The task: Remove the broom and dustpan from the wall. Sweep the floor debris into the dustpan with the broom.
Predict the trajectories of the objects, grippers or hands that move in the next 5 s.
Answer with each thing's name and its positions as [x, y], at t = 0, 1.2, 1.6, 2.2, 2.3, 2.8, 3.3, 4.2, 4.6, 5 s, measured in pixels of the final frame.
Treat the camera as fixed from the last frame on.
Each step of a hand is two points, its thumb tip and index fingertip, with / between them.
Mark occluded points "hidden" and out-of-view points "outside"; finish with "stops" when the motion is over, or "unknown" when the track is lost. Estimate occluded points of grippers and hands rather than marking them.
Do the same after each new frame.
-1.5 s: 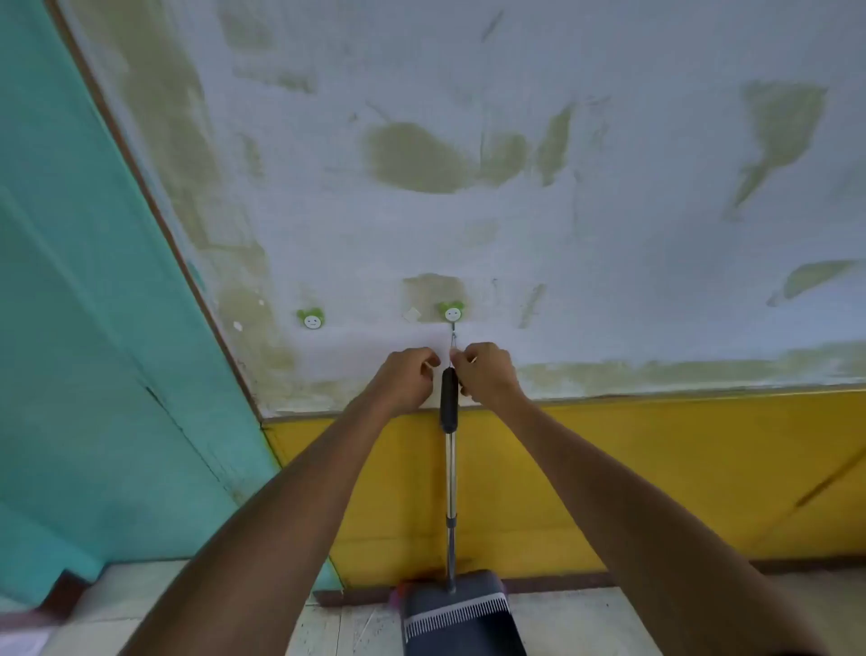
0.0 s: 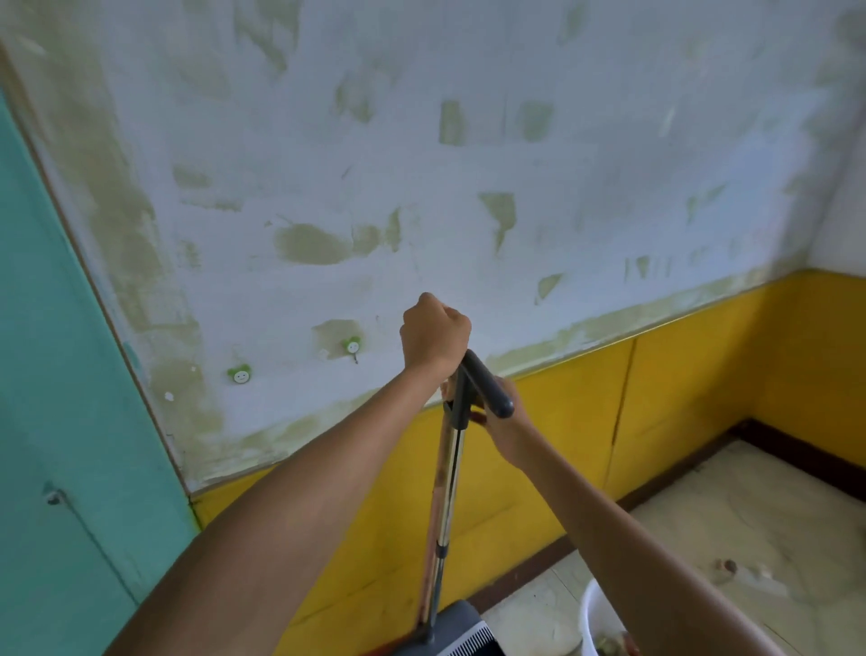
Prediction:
red broom with wooden handle: [440, 507] outside outside outside outside outside outside outside outside outside
gray long-handled dustpan: [447, 633] outside outside outside outside outside outside outside outside outside
left hand: [443, 313]/[446, 323] outside outside outside outside outside outside outside outside outside
right hand: [458, 377]/[447, 386] outside unknown

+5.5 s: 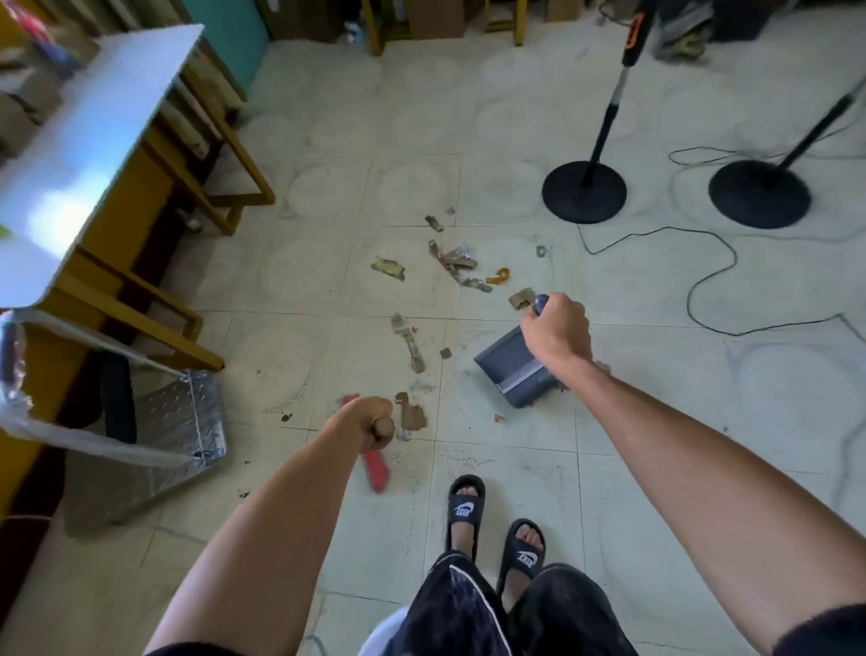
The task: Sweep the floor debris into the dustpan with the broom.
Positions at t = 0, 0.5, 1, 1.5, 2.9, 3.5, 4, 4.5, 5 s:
red broom with wooden handle: [371, 453] [388, 322] [413, 283] [618, 346] [440, 196] [451, 239] [414, 164] [517, 137] [465, 149]
gray long-handled dustpan: [517, 368] [502, 335] [536, 342] [735, 459] [522, 238] [537, 257] [519, 180] [604, 120] [603, 115]
pile of cardboard and paper scraps: [460, 268] [460, 268] [460, 268] [460, 268] [426, 204] [436, 177] [423, 175] [482, 165] [474, 157]
left hand: [376, 429]/[384, 422] [381, 304]/[383, 293] [393, 268]/[391, 281] [554, 355]/[540, 368] [403, 139]/[403, 147] [429, 211]/[423, 205] [370, 131]/[372, 135] [483, 131]/[480, 137] [422, 142]/[421, 147]
right hand: [538, 309]/[541, 327] [536, 297]/[543, 304] [555, 279]/[558, 292] [787, 363]/[797, 381] [551, 211]/[552, 223] [573, 221]/[572, 233] [574, 135]/[568, 138] [612, 78]/[611, 81] [599, 54]/[601, 59]

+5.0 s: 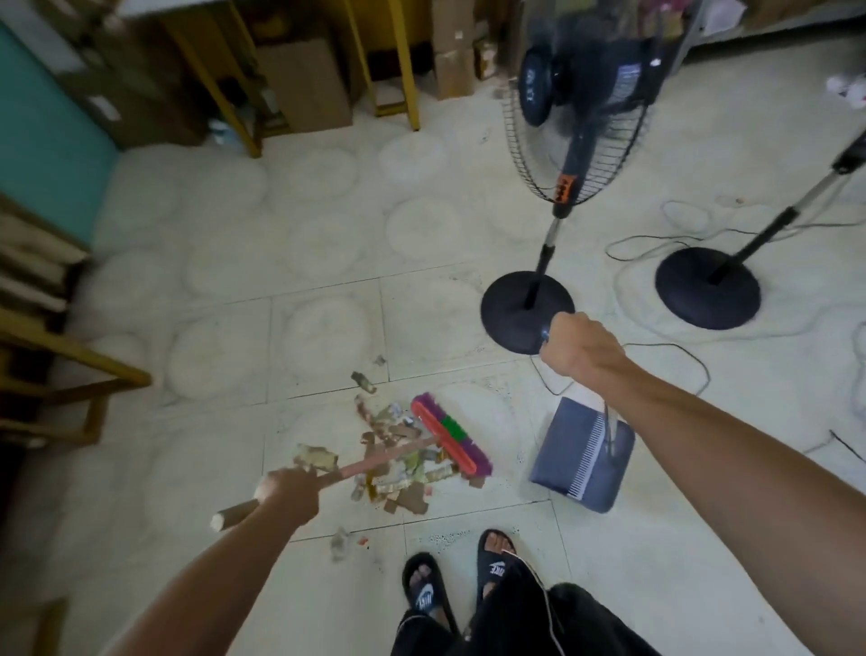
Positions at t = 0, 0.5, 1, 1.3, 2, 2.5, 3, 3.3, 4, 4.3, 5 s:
red broom with wooden handle: [379, 460] [275, 408] [297, 408] [323, 454] [282, 567] [236, 576] [328, 536] [372, 537] [394, 582] [348, 599] [398, 622]
gray long-handled dustpan: [583, 453] [440, 411] [389, 372] [424, 364] [488, 484] [473, 562] [467, 538] [507, 528] [522, 501] [515, 511] [525, 512]
pile of cardboard and paper scraps: [395, 463] [319, 466] [317, 451] [332, 446] [366, 510] [350, 521] [365, 518] [408, 517] [422, 515] [427, 528] [442, 532]
left hand: [308, 489]/[308, 476] [208, 454]/[209, 460] [287, 452]/[285, 453] [306, 526]/[308, 516] [308, 647]/outside [265, 616]/[274, 628] [377, 566]/[356, 560] [393, 580]/[409, 601] [425, 620]/[433, 619] [384, 633]/[395, 625] outside
right hand: [552, 343]/[553, 341] [440, 311]/[437, 315] [366, 308]/[364, 314] [383, 313]/[380, 320] [456, 404]/[462, 409] [506, 460]/[520, 473] [473, 451]/[487, 465] [482, 462]/[496, 470] [516, 437]/[534, 449] [505, 445]/[522, 453] [510, 451]/[524, 455]

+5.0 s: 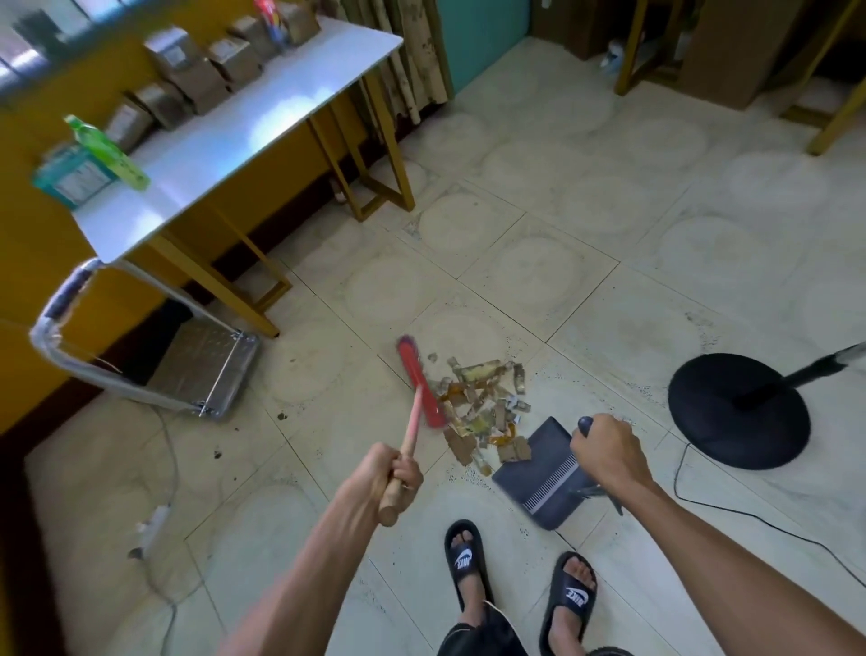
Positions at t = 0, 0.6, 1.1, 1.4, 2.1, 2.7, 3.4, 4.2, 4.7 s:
red broom with wooden handle: [413, 422] [426, 349] [427, 340] [450, 329] [432, 354] [456, 389] [406, 386] [522, 467] [436, 454]
gray long-handled dustpan: [547, 473] [534, 448] [521, 455] [530, 447] [558, 458] [552, 395] [481, 419] [558, 465] [563, 498]
pile of cardboard and paper scraps: [483, 411] [474, 393] [471, 400] [481, 394] [486, 390] [502, 383] [442, 398] [521, 452] [520, 474]
left hand: [402, 463]/[407, 459] [409, 379]/[410, 387] [387, 362]/[382, 376] [423, 367]/[419, 367] [414, 398]/[411, 407] [465, 429]/[457, 431] [385, 423]/[382, 438] [523, 550]/[530, 544] [439, 511]/[427, 509]
right hand: [581, 429]/[589, 443] [584, 426]/[589, 438] [579, 432]/[584, 447] [585, 416]/[590, 427] [628, 413]/[637, 420] [553, 337]/[559, 341] [526, 353]/[534, 353] [527, 404]/[538, 414] [547, 416]/[570, 431]

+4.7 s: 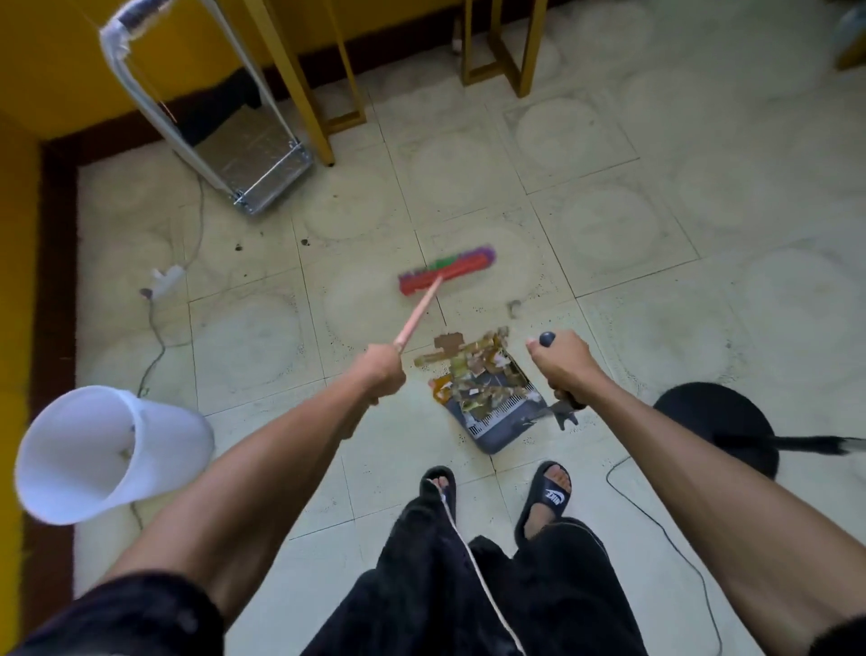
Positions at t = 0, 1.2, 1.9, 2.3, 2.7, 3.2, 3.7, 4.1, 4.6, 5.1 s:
red broom with wooden handle: [413, 322] [463, 307] [528, 415] [492, 396] [463, 363] [513, 422] [453, 396] [515, 469] [472, 467] [215, 464]
gray long-handled dustpan: [501, 410] [510, 446] [557, 438] [550, 447] [542, 447] [546, 458] [547, 463] [548, 480] [511, 472] [233, 435]
pile of cardboard and paper scraps: [476, 375] [500, 408] [530, 411] [531, 415] [514, 412] [536, 425] [523, 426] [540, 450] [503, 431] [218, 405]
left hand: [391, 367]/[383, 362] [418, 341]/[416, 327] [474, 442]/[470, 438] [419, 421]/[414, 428] [435, 414]/[429, 397] [475, 461]/[472, 461] [427, 453]/[420, 445] [487, 527]/[483, 524] [446, 543]/[444, 529] [241, 564]/[258, 529]
right hand: [529, 339]/[541, 360] [597, 395]/[618, 427] [593, 365]/[601, 390] [575, 396]/[594, 417] [572, 423]/[605, 436] [578, 399]/[596, 419] [572, 408]/[585, 429] [566, 427]/[578, 448] [544, 420]/[564, 444] [238, 338]/[257, 362]

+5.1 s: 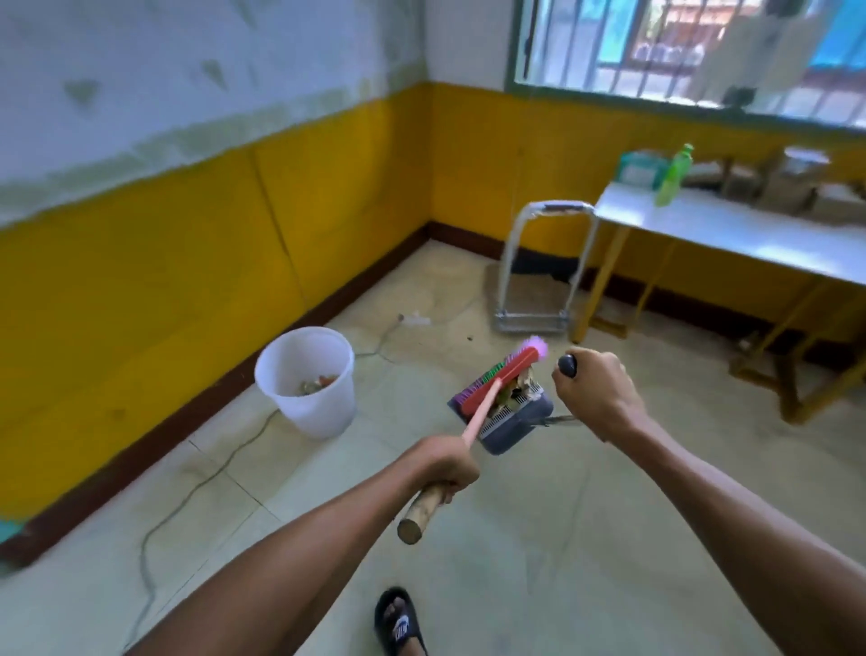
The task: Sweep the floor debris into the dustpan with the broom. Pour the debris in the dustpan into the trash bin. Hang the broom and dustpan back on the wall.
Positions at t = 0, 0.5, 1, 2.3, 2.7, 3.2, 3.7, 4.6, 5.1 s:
red broom with wooden handle: [478, 419] [334, 279] [281, 265] [234, 263] [222, 273] [193, 285] [188, 270] outside outside
gray long-handled dustpan: [511, 413] [367, 251] [320, 236] [292, 259] [283, 257] [277, 254] [275, 256] [133, 226] [24, 202]
pile of cardboard and paper scraps: [507, 394] [360, 237] [304, 240] [289, 280] [291, 303] [291, 303] [291, 303] hidden hidden
left hand: [446, 481]/[451, 478] [317, 321]/[326, 322] [280, 309]/[282, 307] [251, 300]/[246, 306] [240, 305]/[240, 317] [223, 317]/[216, 327] [198, 289]/[202, 281] outside outside
right hand: [560, 372]/[572, 389] [393, 214]/[394, 216] [326, 204]/[328, 203] [304, 237]/[303, 238] [291, 232]/[295, 232] [284, 237]/[290, 236] [246, 181]/[247, 189] outside outside

